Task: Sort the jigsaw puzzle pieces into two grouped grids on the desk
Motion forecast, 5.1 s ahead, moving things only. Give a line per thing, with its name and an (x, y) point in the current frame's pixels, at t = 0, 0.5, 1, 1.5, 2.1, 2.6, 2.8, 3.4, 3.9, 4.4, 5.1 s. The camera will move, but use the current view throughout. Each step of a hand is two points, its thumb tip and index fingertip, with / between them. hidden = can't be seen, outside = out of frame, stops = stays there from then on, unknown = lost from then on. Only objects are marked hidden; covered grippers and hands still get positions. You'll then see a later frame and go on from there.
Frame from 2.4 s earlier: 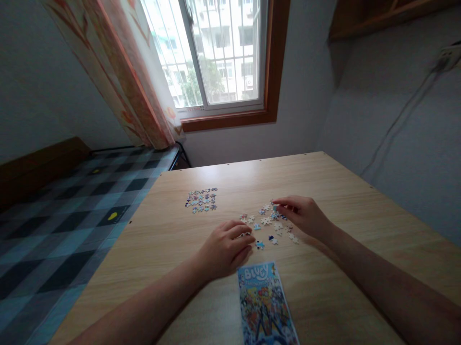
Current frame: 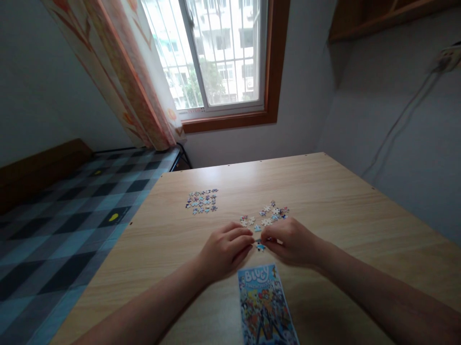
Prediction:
light blue jigsaw piece: (258, 241) (229, 213) (183, 214) (184, 214) stops
left hand: (250, 247)/(256, 245) (224, 214)/(227, 216) (186, 219)/(179, 216) (183, 215)/(179, 217) (185, 214)/(181, 217) (185, 212)/(181, 216) (186, 210)/(181, 216) (180, 200)/(178, 208) (175, 198)/(174, 205) (171, 199)/(172, 205) (179, 204)/(180, 202)
right hand: (266, 242)/(265, 245) (276, 218)/(280, 224) (292, 197)/(296, 203) (290, 200)/(293, 205) (289, 200)/(292, 206) (290, 193)/(292, 202) (286, 197)/(283, 199) (278, 210)/(271, 208) (264, 235)/(256, 231) (263, 234)/(258, 231) (262, 232)/(259, 233)

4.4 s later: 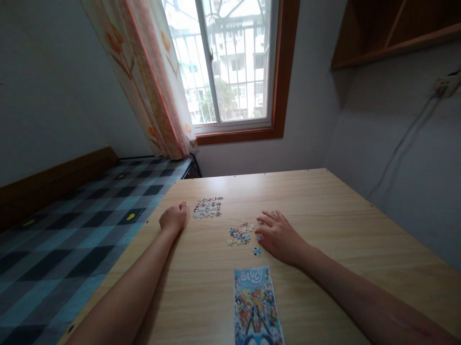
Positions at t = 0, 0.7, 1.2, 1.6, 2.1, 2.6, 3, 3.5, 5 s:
blue patterned jigsaw piece: hidden hidden hidden (260, 238) (253, 237) (248, 246) (231, 232) (213, 226) (218, 221)
left hand: (183, 203)/(183, 209) (190, 207)/(190, 206) (211, 216)/(213, 218) (219, 226)/(222, 229) (231, 241)/(235, 239) (242, 251)/(248, 248) (229, 235)/(231, 235) (212, 228)/(210, 232) (216, 233)/(219, 229)
right hand: (262, 240)/(257, 238) (261, 238)/(258, 240) (262, 239)/(261, 239) (264, 241)/(262, 241) (257, 239)/(253, 239) (251, 252)/(246, 233) (262, 230)/(257, 225) (275, 225)/(269, 225) (276, 226)/(269, 225)

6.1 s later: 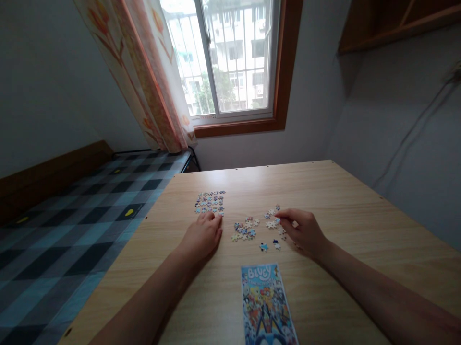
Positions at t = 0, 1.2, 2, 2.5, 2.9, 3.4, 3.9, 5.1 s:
pale multicolored jigsaw piece: hidden hidden hidden hidden (282, 227) (283, 225) (276, 222) (199, 230)
left hand: (219, 229)/(222, 222) (247, 244)/(252, 243) (241, 239)/(245, 240) (242, 239)/(246, 240) (243, 239)/(246, 241) (241, 239)/(240, 243) (246, 245)/(247, 248) (195, 228)/(194, 232)
right hand: (283, 219)/(275, 218) (266, 237)/(268, 239) (287, 227)/(281, 228) (289, 232)/(283, 232) (288, 238)/(279, 237) (286, 230)/(285, 233) (277, 225)/(275, 227) (303, 196)/(301, 197)

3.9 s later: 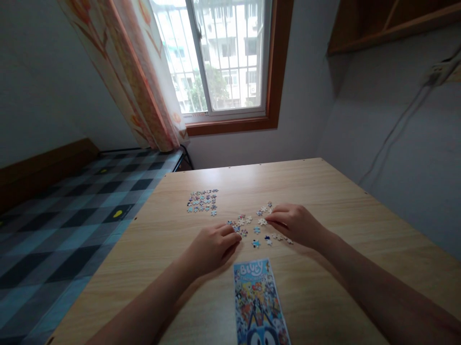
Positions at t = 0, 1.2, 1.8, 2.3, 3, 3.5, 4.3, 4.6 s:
pale multicolored jigsaw piece: (267, 219) (190, 230) (198, 225) (202, 221) (206, 215) (207, 214) hidden hidden
left hand: (238, 243)/(239, 246) (186, 228)/(185, 232) (193, 227)/(195, 231) (199, 222)/(201, 225) (204, 215)/(205, 219) (204, 215)/(204, 218) (213, 215)/(214, 216) (213, 215)/(214, 215)
right hand: (268, 223)/(266, 224) (293, 193)/(292, 194) (286, 201)/(285, 203) (284, 203)/(284, 205) (284, 204)/(283, 206) (283, 204)/(282, 206) (282, 203)/(281, 205) (286, 198)/(284, 199)

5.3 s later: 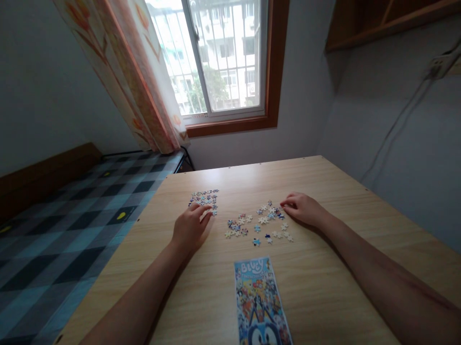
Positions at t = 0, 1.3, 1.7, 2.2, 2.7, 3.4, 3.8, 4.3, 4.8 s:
pinkish patterned jigsaw piece: hidden hidden hidden hidden hidden (279, 211) (278, 212) (253, 242) (250, 247)
left hand: (210, 213)/(211, 209) (210, 214)/(213, 213) (210, 213)/(212, 214) (211, 213)/(213, 214) (211, 214)/(213, 215) (211, 214)/(212, 215) (212, 215)/(213, 215) (243, 248)/(248, 241) (246, 249)/(251, 249)
right hand: (284, 207)/(281, 209) (280, 202)/(276, 202) (278, 211)/(276, 210) (277, 206)/(276, 208) (286, 200)/(285, 202) (280, 213)/(280, 214) (280, 210)/(281, 212) (259, 242)/(259, 246) (253, 249)/(254, 251)

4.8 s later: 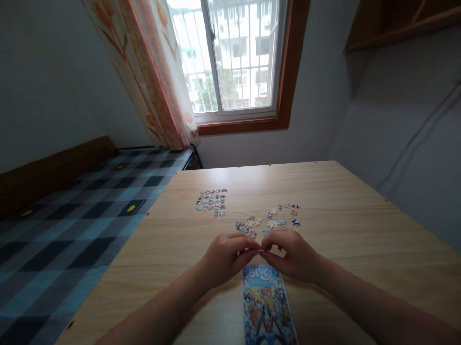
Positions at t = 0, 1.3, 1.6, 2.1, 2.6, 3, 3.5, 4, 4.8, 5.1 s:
pinkish patterned jigsaw piece: (260, 250) (211, 214) stops
small jigsaw piece: hidden hidden hidden hidden hidden hidden (284, 215) (280, 214) (241, 229) (196, 207)
left hand: (256, 252)/(261, 253) (209, 216)/(210, 217) (209, 215)/(210, 216) (209, 213)/(209, 214) (209, 213)/(209, 214) (206, 212)/(207, 213) (206, 211)/(207, 212) (239, 234)/(240, 236) (237, 233)/(241, 233) (193, 210)/(193, 214)
right hand: (263, 253)/(264, 255) (282, 222)/(278, 222) (283, 220)/(278, 220) (283, 221)/(279, 219) (283, 222)/(282, 221) (289, 210)/(289, 214) (286, 222)/(283, 223) (281, 217)/(282, 219) (272, 240)/(265, 239) (299, 202)/(295, 201)

